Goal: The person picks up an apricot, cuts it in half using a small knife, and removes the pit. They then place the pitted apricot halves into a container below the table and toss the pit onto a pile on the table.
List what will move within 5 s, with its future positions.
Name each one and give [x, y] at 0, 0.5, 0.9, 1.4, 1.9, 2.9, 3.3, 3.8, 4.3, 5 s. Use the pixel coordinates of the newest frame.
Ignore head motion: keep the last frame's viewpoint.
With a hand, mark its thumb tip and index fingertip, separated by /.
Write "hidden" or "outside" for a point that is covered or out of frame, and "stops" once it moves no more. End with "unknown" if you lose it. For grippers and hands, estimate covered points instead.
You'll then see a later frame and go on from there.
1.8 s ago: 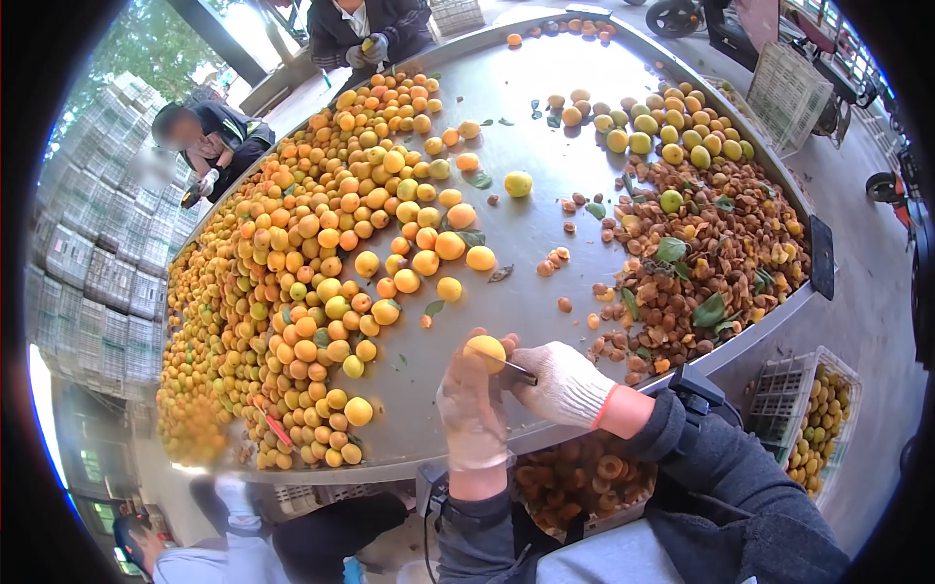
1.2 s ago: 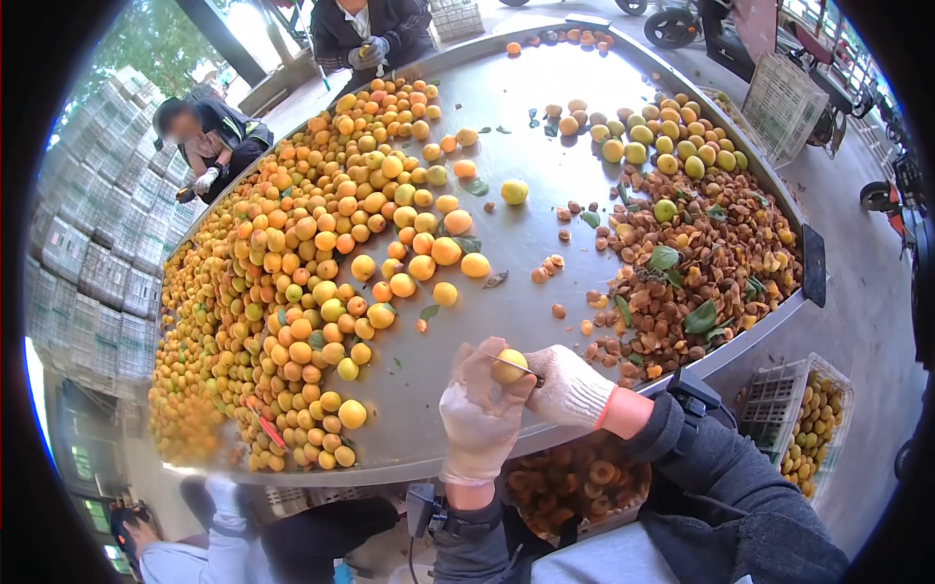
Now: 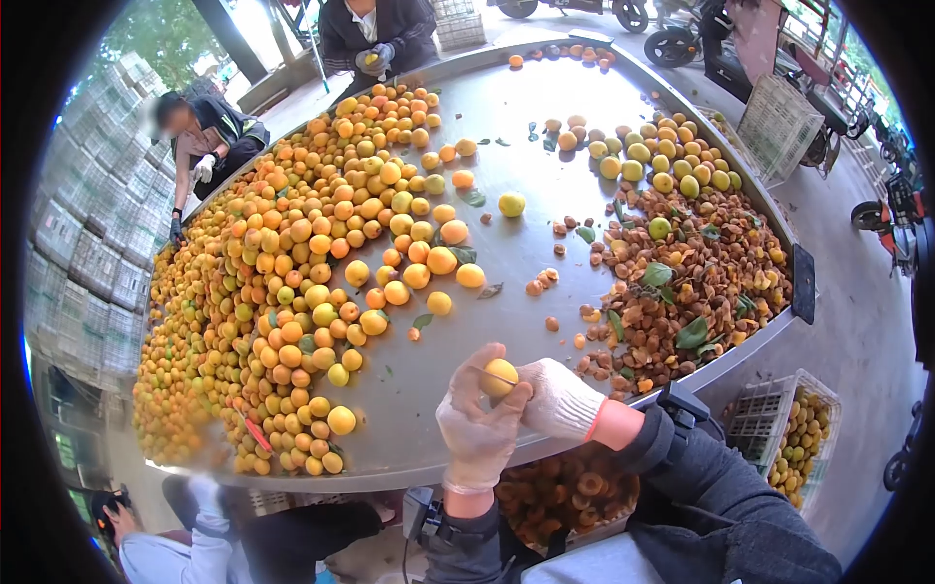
small curved knife with red handle: [511, 384] [540, 372] [622, 297] [642, 314] [598, 317] [531, 335] [542, 341] [604, 294] [634, 271] [561, 311]
yellow-orange apricot: [498, 377] [477, 364] [489, 376] [536, 396] [519, 388] [487, 375] [523, 385] [564, 407] [618, 467] hidden
small yellow apricot: [440, 304] [440, 304] [440, 304] [440, 304] [440, 304] [440, 304] [440, 304] [440, 304] [440, 304] [469, 336]
left hand: [529, 383]/[495, 352] [482, 377]/[473, 337] [469, 359]/[490, 341] [524, 357]/[544, 363] [527, 369]/[537, 367] [474, 358]/[476, 341] [529, 369]/[524, 355] [580, 410]/[563, 394] [590, 460]/[596, 426] [470, 351]/[453, 311]
right hand: [506, 409]/[493, 396] [531, 395]/[523, 400] [566, 320]/[554, 308] [573, 327]/[567, 313] [546, 338]/[534, 333] [531, 347]/[532, 334] [547, 345]/[548, 338] [584, 302]/[585, 295] [607, 281]/[605, 278] [547, 332]/[542, 323]

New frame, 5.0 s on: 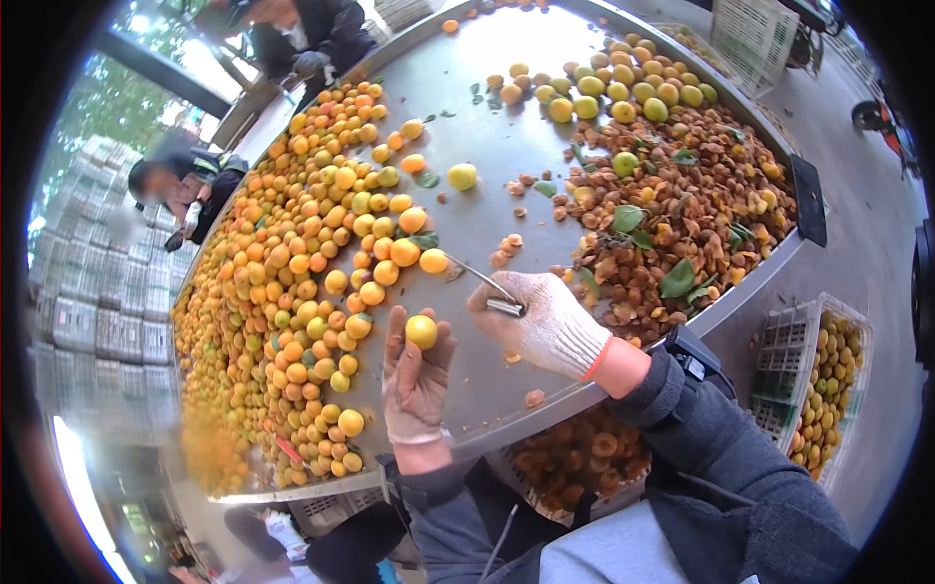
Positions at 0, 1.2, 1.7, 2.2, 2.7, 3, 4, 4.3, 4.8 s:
small curved knife with red handle: [497, 292] [467, 378] [473, 380] [482, 379] [470, 374] [477, 380] [494, 325] [530, 341] [571, 298]
small yellow apricot: [421, 331] [425, 372] [429, 375] [450, 373] [447, 374] [452, 377] [436, 372] [441, 379] [492, 365]
left hand: [419, 348]/[400, 310] [394, 379]/[421, 350] [434, 383]/[428, 357] [451, 377]/[446, 355] [467, 380]/[441, 349] [473, 389]/[443, 347] [416, 372]/[419, 345] [398, 369]/[446, 344] [462, 353]/[507, 351]
right hand: [483, 318]/[480, 308] [471, 384]/[452, 371] [474, 384]/[455, 378] [474, 382]/[458, 372] [474, 380]/[462, 367] [481, 400]/[475, 399] [475, 370]/[462, 365] [507, 379]/[491, 372] [504, 309]/[489, 288]

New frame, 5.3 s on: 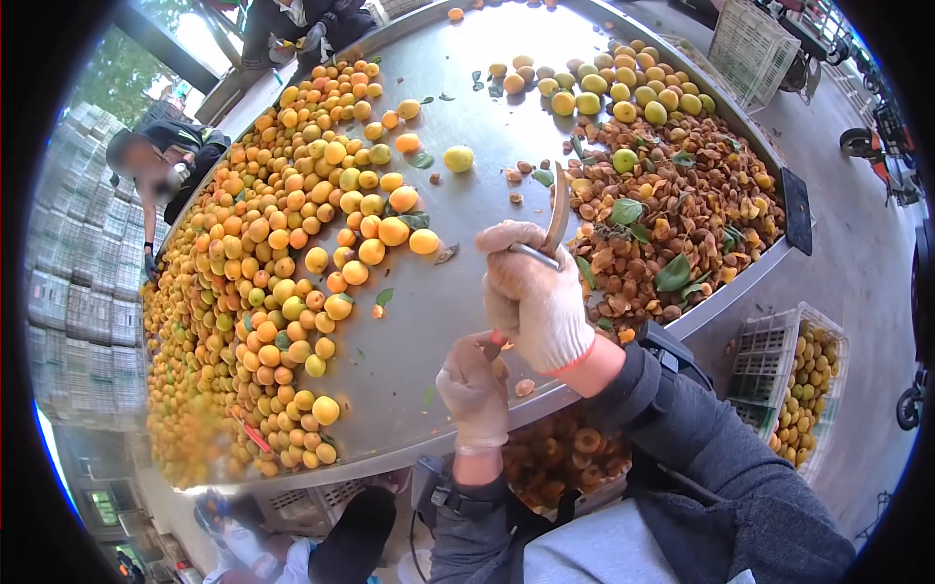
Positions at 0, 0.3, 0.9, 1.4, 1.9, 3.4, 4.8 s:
small curved knife with red handle: [549, 245] [538, 257] [613, 222] [618, 203] [487, 331] [466, 364] [469, 364]
small yellow apricot: [481, 356] [475, 360] [482, 391] hidden hidden hidden hidden
orange apricot: [424, 242] [424, 242] [424, 242] [429, 238] [414, 340] [436, 361] [435, 362]
left hand: [476, 339]/[495, 336] [452, 334]/[480, 314] [504, 398]/[494, 367] [430, 251]/[431, 224] [408, 350]/[416, 310] [466, 368]/[430, 336] [469, 368]/[431, 337]
right hand: [493, 268]/[485, 252] [501, 252]/[495, 236] [564, 228]/[557, 209] [575, 213]/[565, 197] [479, 344]/[467, 335] [458, 381]/[441, 368] [468, 379]/[452, 366]

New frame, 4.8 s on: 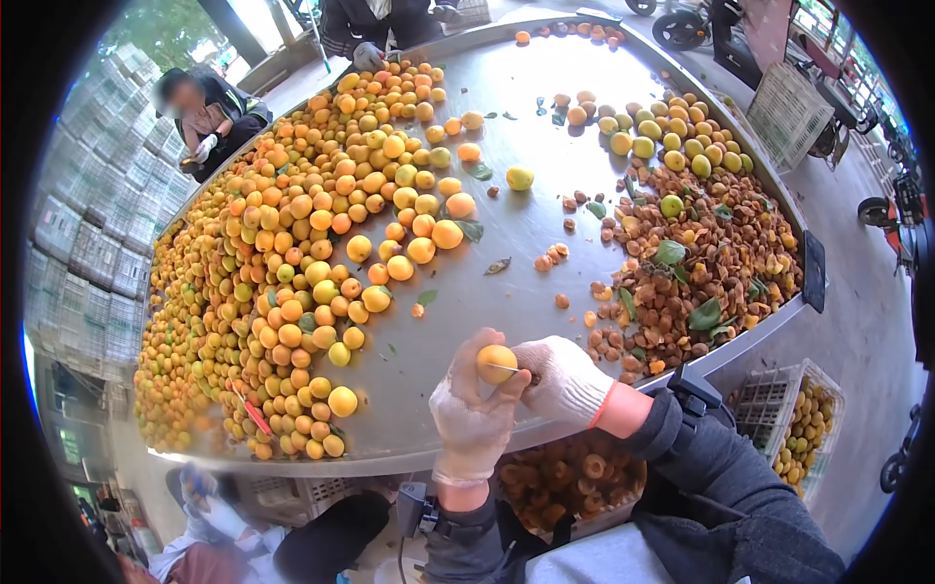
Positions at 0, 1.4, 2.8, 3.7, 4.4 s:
small curved knife with red handle: [519, 372] [524, 366] [561, 297] [670, 302] [581, 299]
orange apricot: [497, 364] [499, 355] [507, 351] [560, 350] [551, 368]
left hand: [531, 373]/[495, 339] [530, 367]/[481, 325] [481, 357]/[475, 322] [547, 369]/[548, 346] [559, 380]/[549, 354]
right hand: [515, 386]/[501, 372] [517, 379]/[501, 367] [528, 326]/[517, 325] [594, 290]/[596, 272] [569, 265]/[568, 249]

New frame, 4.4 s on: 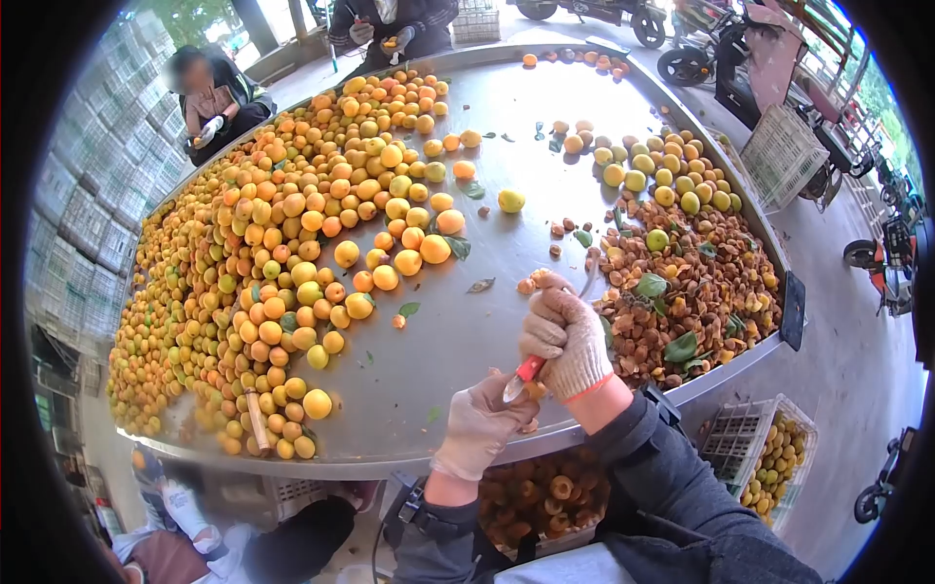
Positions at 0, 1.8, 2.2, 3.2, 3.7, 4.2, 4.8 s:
small curved knife with red handle: [562, 324] hidden [572, 306] [524, 373] [492, 392] [494, 391] [496, 385]
large yellow apricot: [317, 404] [317, 404] [317, 404] [414, 371] [432, 369] [447, 374] [465, 371]

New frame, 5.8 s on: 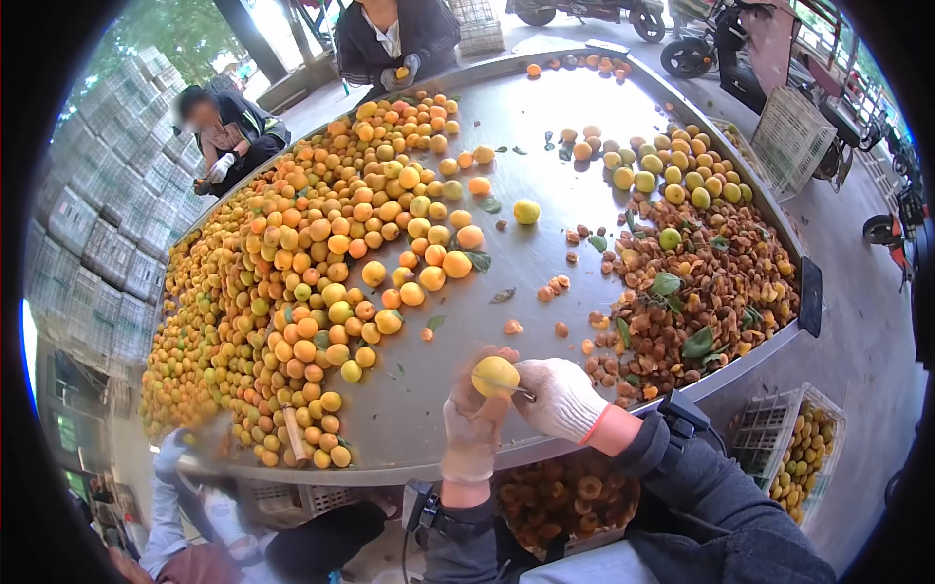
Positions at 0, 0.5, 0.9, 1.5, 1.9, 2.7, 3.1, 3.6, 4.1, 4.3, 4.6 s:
left hand: [512, 393]/[487, 348] [537, 388]/[496, 343] [530, 386]/[492, 350] [523, 390]/[489, 356] [517, 392]/[495, 351] [519, 395]/[483, 353] [505, 386]/[474, 348] [520, 394]/[485, 352] [526, 391]/[480, 352] [518, 390]/[476, 356] [515, 398]/[475, 364]
right hand: [516, 394]/[504, 383] [521, 396]/[508, 383] [521, 405]/[507, 396] [516, 406]/[505, 396] [517, 397]/[504, 383] [519, 418]/[513, 424] [514, 395]/[502, 383] [511, 401]/[505, 388] [511, 405]/[499, 390] [511, 402]/[501, 389] [514, 422]/[510, 420]

